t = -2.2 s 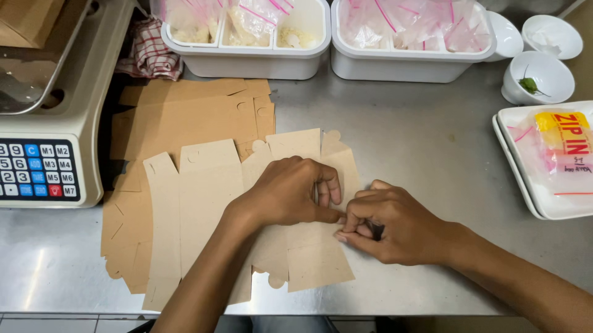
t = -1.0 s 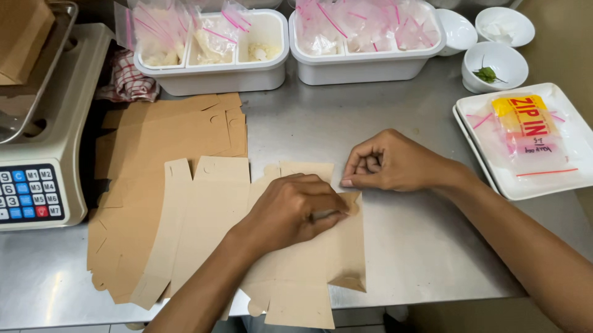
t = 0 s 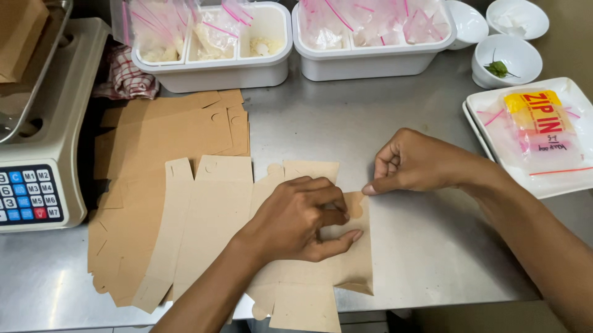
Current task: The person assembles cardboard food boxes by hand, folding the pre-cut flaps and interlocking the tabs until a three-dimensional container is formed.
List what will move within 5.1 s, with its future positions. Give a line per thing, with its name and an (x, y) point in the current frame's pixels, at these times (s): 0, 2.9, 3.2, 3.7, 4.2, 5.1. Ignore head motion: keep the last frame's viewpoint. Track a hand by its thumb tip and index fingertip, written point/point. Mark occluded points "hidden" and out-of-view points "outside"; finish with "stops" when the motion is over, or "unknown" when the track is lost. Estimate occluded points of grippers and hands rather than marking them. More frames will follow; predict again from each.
die-cut kraft cardboard food box: (259, 233) (287, 200) (285, 202) (263, 205) (252, 231) (335, 248)
right hand: (373, 190)/(381, 193) (374, 167)/(401, 165) (369, 164)/(379, 170) (383, 146)/(343, 151) (362, 190)/(327, 166) outside/(310, 332)

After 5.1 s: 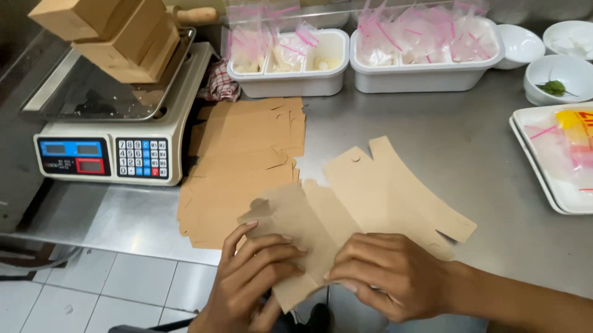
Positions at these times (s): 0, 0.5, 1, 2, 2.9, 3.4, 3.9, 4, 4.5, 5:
die-cut kraft cardboard food box: (357, 213) (341, 213) (352, 210) (353, 206) (358, 203) (355, 204) (351, 205) (351, 205) (353, 206) (355, 207)
left hand: (277, 280)/(300, 270) (301, 294)/(308, 290) (317, 283)/(310, 277) (317, 269)/(298, 270) (322, 264)/(318, 261) (320, 265)/(316, 263) (321, 271)/(316, 271) (323, 272)/(316, 272) (320, 272)/(323, 274) (320, 274)/(317, 280)
right hand: (349, 287)/(330, 274) (333, 260)/(317, 252) (334, 263)/(328, 262) (336, 259)/(330, 255) (335, 255)/(329, 252) (337, 254)/(329, 251) (333, 261)/(326, 260) (333, 261)/(326, 259) (332, 266)/(325, 264) (332, 268)/(325, 267)

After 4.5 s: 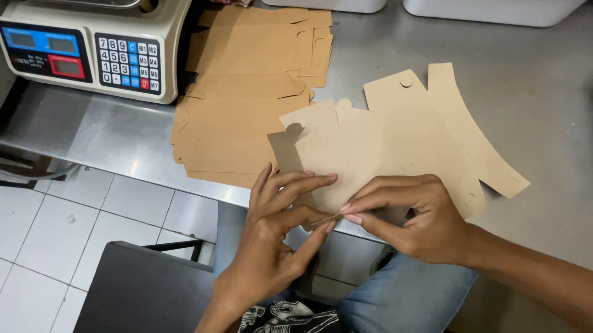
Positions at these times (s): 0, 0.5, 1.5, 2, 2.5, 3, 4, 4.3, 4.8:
die-cut kraft cardboard food box: (386, 153) (389, 154) (390, 157) (393, 157) (393, 156) (395, 153) (405, 115) (401, 110) (349, 106)
left hand: (334, 222)/(337, 225) (334, 224)/(328, 230) (336, 227)/(330, 232) (335, 220)/(322, 227) (336, 224)/(331, 218) (339, 219)/(321, 218) (345, 165)/(334, 170) (347, 167)/(336, 169) (354, 182)/(347, 189)
right hand: (349, 218)/(342, 214) (347, 219)/(341, 218) (348, 219)/(338, 214) (347, 217)/(339, 213) (349, 217)/(339, 213) (352, 210)/(340, 208) (378, 161)/(370, 155) (378, 162)/(372, 155) (383, 164)/(375, 139)

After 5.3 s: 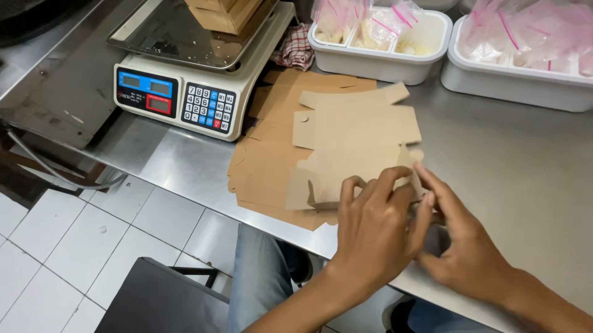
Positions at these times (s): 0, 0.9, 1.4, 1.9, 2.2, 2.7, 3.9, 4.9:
die-cut kraft cardboard food box: (357, 153) (369, 153) (386, 148) (384, 138) (379, 138) (396, 146) (388, 167) (408, 172)
left hand: (428, 198)/(412, 196) (337, 227)/(365, 194) (430, 189)/(424, 177) (423, 172)/(425, 169) (422, 169)/(422, 166) (396, 212)/(410, 227) (414, 235)/(406, 248) (377, 222)/(424, 224)
right hand: (409, 241)/(417, 168) (453, 192)/(449, 186) (467, 185)/(458, 172) (460, 177)/(464, 175) (468, 171)/(469, 173) (520, 142)/(497, 128) (428, 223)/(415, 199) (502, 172)/(461, 180)

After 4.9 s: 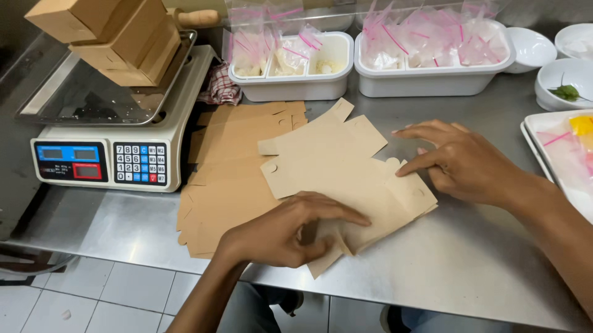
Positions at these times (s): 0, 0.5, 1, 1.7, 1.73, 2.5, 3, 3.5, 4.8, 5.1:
die-cut kraft cardboard food box: (345, 180) (340, 165) (349, 166) (354, 152) (353, 151) (348, 155) (350, 158) (352, 158) (345, 157) (345, 157)
left hand: (322, 238)/(364, 230) (383, 206)/(385, 199) (391, 240)/(389, 197) (379, 174)/(388, 172) (379, 176)/(388, 174) (381, 190)/(390, 188) (384, 196)/(394, 192) (386, 199)/(394, 197) (381, 194)/(392, 187) (383, 196)/(393, 189)
right hand: (427, 160)/(397, 176) (404, 199)/(396, 162) (400, 190)/(407, 191) (417, 170)/(427, 172) (410, 174)/(427, 176) (399, 196)/(405, 197) (401, 208)/(410, 205) (403, 212)/(403, 209) (397, 209)/(395, 208) (399, 206)/(396, 207)

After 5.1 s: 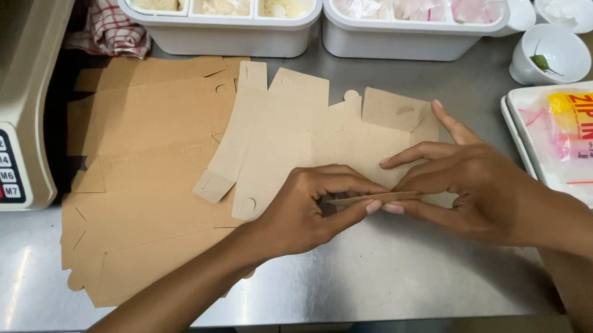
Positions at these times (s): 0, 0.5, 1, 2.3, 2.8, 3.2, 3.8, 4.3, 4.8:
die-cut kraft cardboard food box: (322, 148) (320, 149) (321, 144) (312, 151) (321, 154) (332, 153) (334, 155) (324, 154) (328, 149)
left hand: (376, 204)/(389, 195) (376, 206)/(381, 202) (364, 181)/(364, 174) (347, 164)/(348, 150) (351, 179)/(352, 169) (352, 177)/(346, 166) (360, 191)/(346, 173) (362, 193)/(363, 167) (368, 204)/(368, 175)
right hand: (395, 214)/(388, 215) (390, 218)/(392, 217) (382, 179)/(434, 132) (373, 197)/(372, 194) (363, 206)/(372, 208) (370, 190)/(390, 195) (378, 185)/(396, 191) (377, 184)/(387, 177) (388, 192)/(408, 114)

